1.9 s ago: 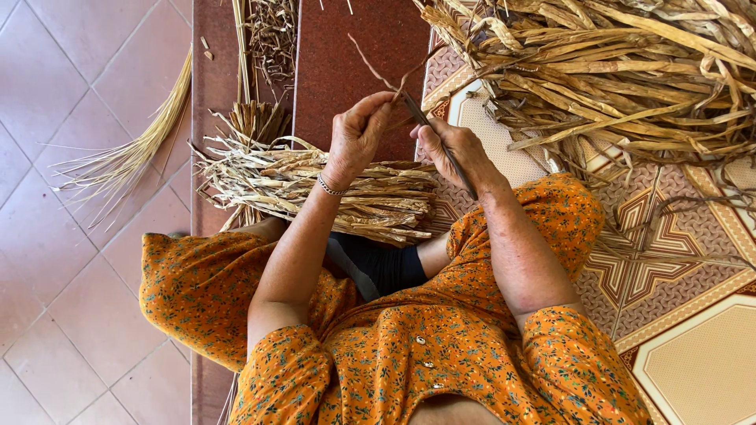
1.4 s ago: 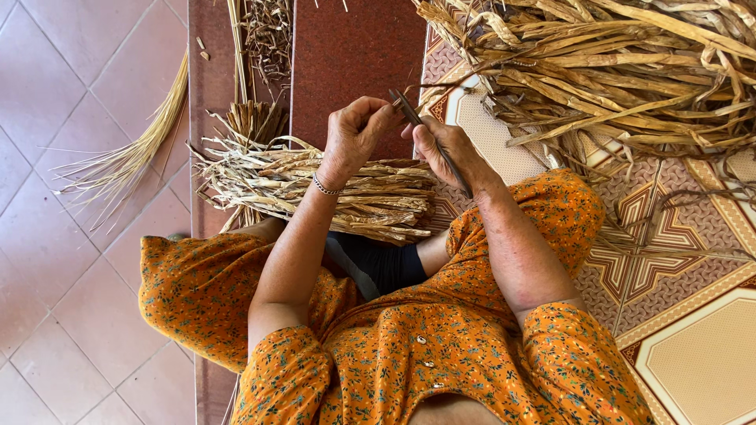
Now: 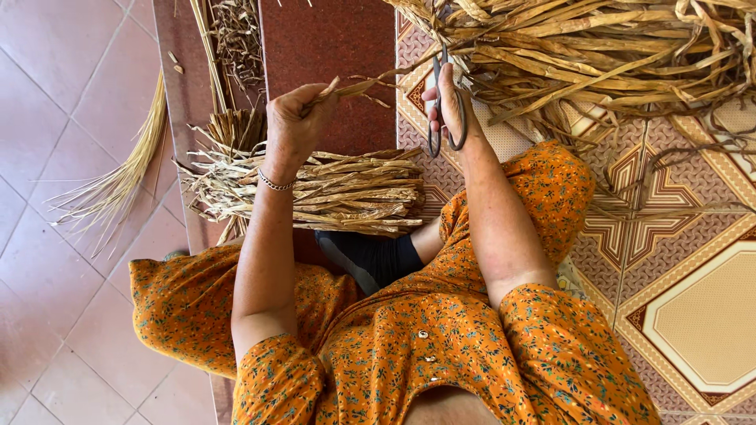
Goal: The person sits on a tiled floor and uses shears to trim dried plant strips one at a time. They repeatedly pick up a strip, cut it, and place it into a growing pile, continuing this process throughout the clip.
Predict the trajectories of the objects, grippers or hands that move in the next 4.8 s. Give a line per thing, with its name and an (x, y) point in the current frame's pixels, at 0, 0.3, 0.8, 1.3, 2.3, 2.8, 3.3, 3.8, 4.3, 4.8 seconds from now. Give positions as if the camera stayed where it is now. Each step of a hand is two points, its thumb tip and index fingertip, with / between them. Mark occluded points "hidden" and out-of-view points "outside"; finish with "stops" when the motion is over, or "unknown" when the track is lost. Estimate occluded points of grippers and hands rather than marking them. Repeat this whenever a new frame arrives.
large dark metal shears: (444, 92) (446, 90) (463, 76) (492, 97) (615, 45) (615, 42) (642, 41) (642, 33) (660, 22) (658, 17)
small bunch of dried plant strips: (331, 94) (325, 96) (240, 121) (297, 213) hidden hidden hidden hidden hidden hidden
short dried strip offcuts: hidden hidden (341, 92) (354, 81) (367, 70) (464, 29) hidden hidden hidden hidden
left hand: (332, 96)/(333, 90) (318, 93)/(323, 93) (180, 100)/(174, 100) (188, 199)/(198, 200) (371, 78)/(382, 60) (457, 27)/(458, 3) (310, 21)/(316, 22) (435, 3)/outside outside outside
right hand: (451, 69)/(427, 102) (455, 63)/(434, 97) (474, 52)/(448, 77) (512, 53)/(489, 82) (682, 35)/(615, 34) (682, 25)/(606, 26) (719, 32)/(641, 21) (718, 22)/(639, 16) (737, 9)/(647, 5) outside/(644, 1)

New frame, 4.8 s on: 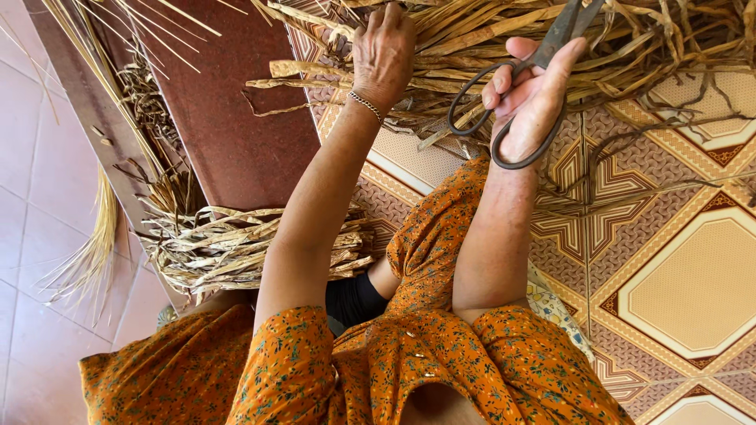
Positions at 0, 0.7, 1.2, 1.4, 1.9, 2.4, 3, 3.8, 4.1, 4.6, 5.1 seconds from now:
large dark metal shears: (532, 68) (532, 60) (548, 66) (561, 64) (509, 77) (210, 301) (206, 244) (309, 92) (360, 52) (295, 198) (219, 206)
small bunch of dried plant strips: (413, 41) (434, 37) (407, 33) (362, 69) (64, 180) (95, 244) (137, 204) (228, 185) (201, 178) (105, 203) (183, 230)
left hand: (400, 27)/(399, 24) (427, 44)/(415, 26) (304, 62)/(304, 76) (219, 116)/(223, 124) (53, 240)/(69, 241) (109, 259)/(108, 246) (172, 239)/(187, 225) (175, 265)/(179, 254) (109, 298)/(120, 289) (107, 281)/(131, 271) (161, 297)/(180, 292)
right hand: (595, 47)/(517, 52) (567, 41)/(512, 46) (595, 42)/(549, 32) (601, 43)/(566, 30) (492, 63)/(486, 61) (188, 316)/(190, 289) (181, 255)/(185, 235) (273, 95)/(280, 71) (325, 41)/(337, 26) (285, 173)/(282, 175) (196, 198)/(205, 194)

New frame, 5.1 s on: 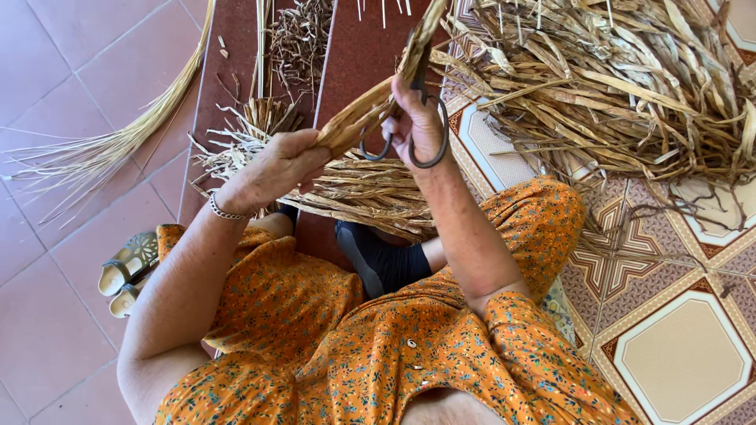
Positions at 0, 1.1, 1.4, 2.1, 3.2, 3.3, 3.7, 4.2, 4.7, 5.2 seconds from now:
large dark metal shears: (411, 104) (472, 157) (472, 157) (472, 157) (455, 157) (456, 158) (457, 161) (449, 137) (422, 124) (447, 111)
small bunch of dried plant strips: (372, 109) (368, 102) (374, 72) (363, 78) (398, 87) (395, 87) (370, 80) (370, 85) (378, 88) (381, 97)
left hand: (326, 153)/(333, 160) (300, 137)/(304, 149) (233, 121)/(238, 120) (190, 123)/(183, 119) (398, 93)/(408, 93) (393, 91)/(401, 94) (371, 82)/(374, 87) (376, 83)/(373, 88) (383, 88)/(381, 90) (385, 101)/(386, 100)
right hand: (401, 88)/(394, 92) (415, 36)/(394, 43) (503, 8)/(480, 18) (495, 41)/(489, 41) (465, 162)/(459, 151) (479, 171)/(466, 155) (475, 166)/(468, 148) (445, 147)/(434, 122) (419, 124)/(410, 120) (456, 107)/(426, 103)

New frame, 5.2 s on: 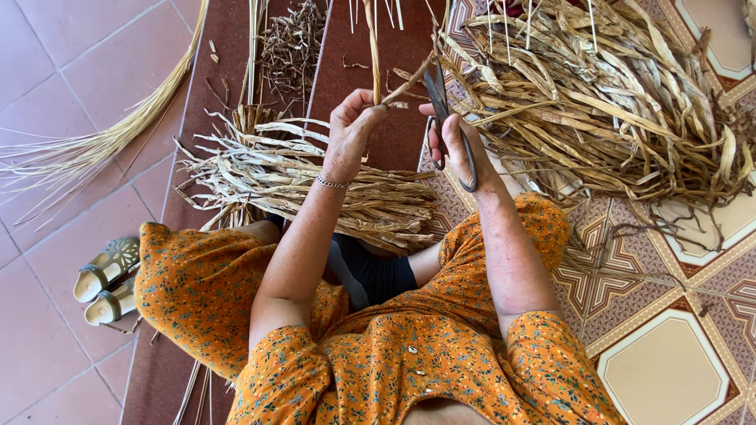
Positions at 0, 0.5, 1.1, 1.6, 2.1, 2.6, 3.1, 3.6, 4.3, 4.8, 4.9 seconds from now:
large dark metal shears: (444, 120) (472, 109) (519, 110) (530, 98) (512, 158) (510, 168) (490, 171) (433, 162) (453, 157) stops
small bunch of dried plant strips: (378, 104) (385, 111) (401, 128) (363, 75) (313, 132) (288, 191) hidden hidden hidden hidden hidden
left hand: (382, 108)/(383, 107) (387, 117)/(389, 117) (395, 138)/(402, 135) (367, 98)/(365, 80) (107, 114)/(113, 91) (157, 171)/(161, 166) (332, 165)/(324, 140) (407, 162)/(407, 149) (423, 79)/(427, 72) (426, 81)/(427, 76) (429, 83)/(429, 80)
right hand: (453, 117)/(423, 111) (477, 111)/(450, 110) (496, 109)/(501, 94) (542, 85)/(507, 103) (525, 135)/(503, 149) (518, 145)/(508, 159) (470, 154)/(479, 162) (427, 168)/(439, 165) (457, 170)/(453, 140) (449, 167)/(455, 143) (448, 161)/(457, 146)

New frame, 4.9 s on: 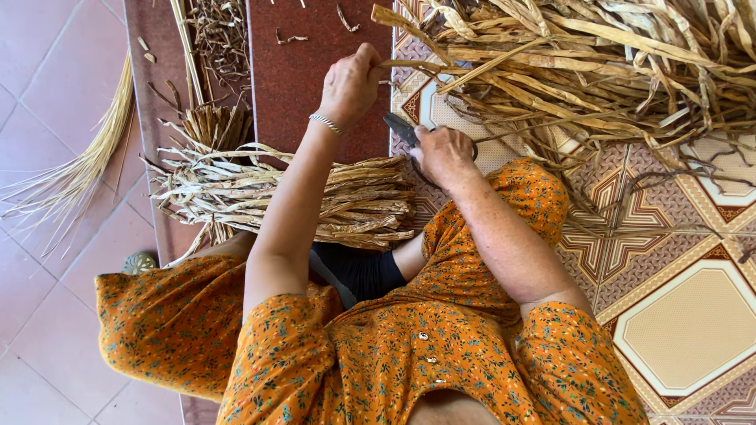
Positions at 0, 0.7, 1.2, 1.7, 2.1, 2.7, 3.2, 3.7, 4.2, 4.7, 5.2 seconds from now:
large dark metal shears: (419, 142) (418, 157) stops
small bunch of dried plant strips: (449, 67) (400, 84) (443, 82) (391, 71) (374, 71) (383, 101) (282, 82) (331, 64) (269, 69) (116, 86) (134, 147)
left hand: (375, 68)/(374, 64) (343, 115)/(341, 87) (271, 109)/(278, 92) (354, 113)/(354, 109) (369, 90)/(365, 74) (283, 71)/(300, 65) (79, 76)/(96, 58) (335, 70)/(347, 54) (251, 35)/(279, 25) outside outside
right hand: (415, 152)/(423, 132) (424, 69)/(421, 77) (506, 36)/(488, 35) (390, 72)/(391, 59) (380, 76)/(380, 62) (479, 107)/(469, 92) (483, 80)/(488, 76) (404, 51)/(414, 49) (314, 126)/(339, 29) (321, 95)/(311, 91) (303, 85)/(308, 81)

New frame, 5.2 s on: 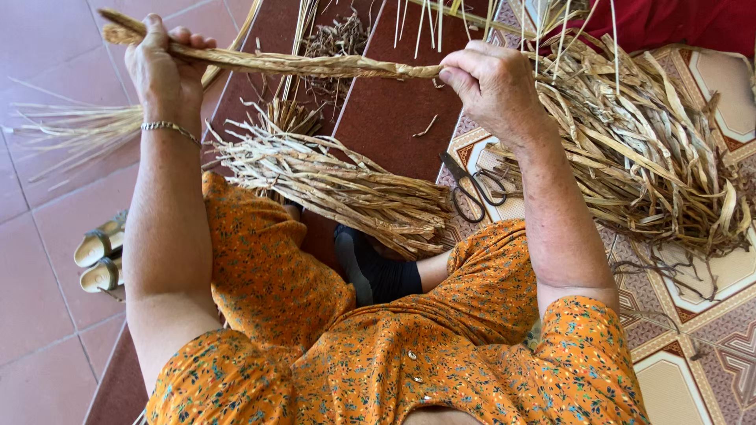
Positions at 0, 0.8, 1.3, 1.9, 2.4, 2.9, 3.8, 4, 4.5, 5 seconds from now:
large dark metal shears: (468, 182) (468, 182) (472, 184) (474, 180) (476, 178) (480, 172) (434, 99) (458, 94) (439, 148) (398, 95)
small bunch of dried plant strips: (295, 65) (374, 69) (337, 48) (322, 51) (334, 46) (333, 52) (342, 74) (338, 42) (338, 66) (363, 92)
left hand: (147, 13)/(156, 24) (369, 80)/(372, 85) (336, 50)/(340, 63) (325, 47)/(330, 60) (332, 54)/(335, 57) (338, 62)/(340, 61) (349, 80)/(353, 81) (331, 57)/(350, 75) (325, 80)/(340, 67) (360, 115)/(363, 84)
right hand: (440, 74)/(444, 72) (465, 35)/(479, 27) (478, 210)/(474, 200) (478, 208)/(478, 191) (492, 201)/(491, 178) (480, 190)/(494, 167) (444, 93)/(417, 81) (472, 90)/(437, 81) (431, 159)/(425, 132) (379, 101)/(394, 75)

